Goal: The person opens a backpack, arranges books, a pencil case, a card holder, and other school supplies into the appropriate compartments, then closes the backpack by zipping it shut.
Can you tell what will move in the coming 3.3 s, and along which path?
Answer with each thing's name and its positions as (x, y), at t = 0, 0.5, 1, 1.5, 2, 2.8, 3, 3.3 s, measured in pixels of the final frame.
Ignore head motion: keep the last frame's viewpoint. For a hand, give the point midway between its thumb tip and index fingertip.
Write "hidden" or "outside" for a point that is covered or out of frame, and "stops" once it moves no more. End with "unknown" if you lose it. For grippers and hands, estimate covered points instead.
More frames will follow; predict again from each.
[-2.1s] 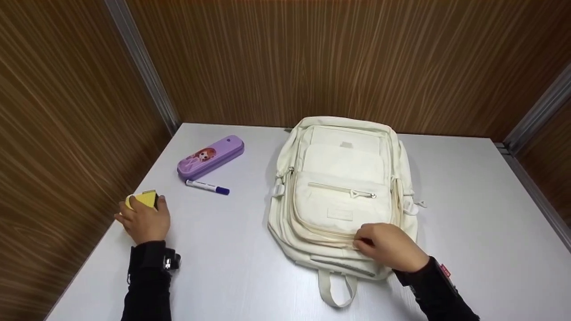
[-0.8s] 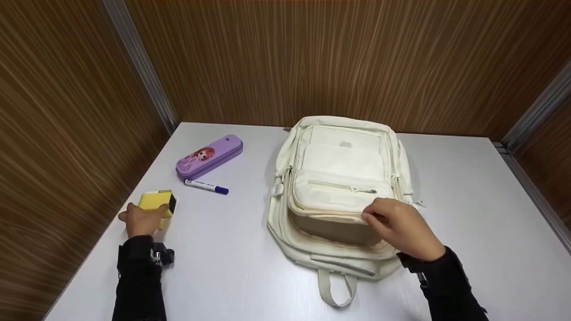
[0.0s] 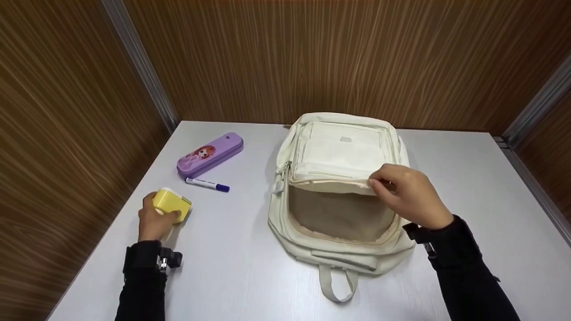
yellow box-shaped pencil sharpener: (172, 206) (216, 204) (306, 205) (336, 197) (327, 187) hidden hidden hidden
left hand: (173, 202) (217, 199) (306, 203) (336, 191) (325, 181) (308, 154) (317, 166) (296, 182)
right hand: (376, 183) (378, 170) (380, 168) (382, 167) (384, 167) stops

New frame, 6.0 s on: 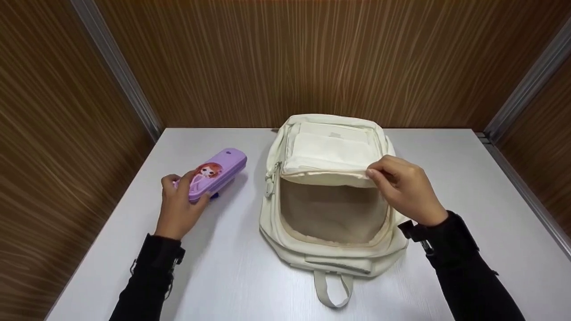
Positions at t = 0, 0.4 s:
purple cartoon pencil case: (214, 175) (247, 210)
left hand: (207, 182) (231, 214)

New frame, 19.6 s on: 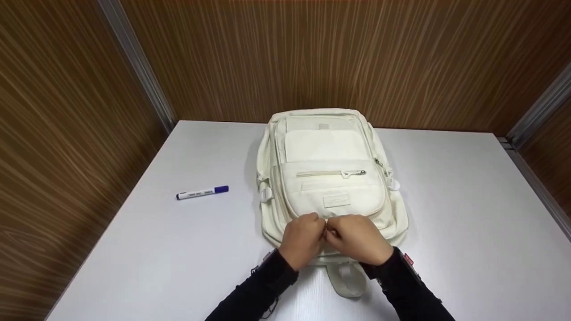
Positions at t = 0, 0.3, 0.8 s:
left hand: (327, 231) (323, 238) (303, 236)
right hand: (337, 232) (339, 220) (351, 213)

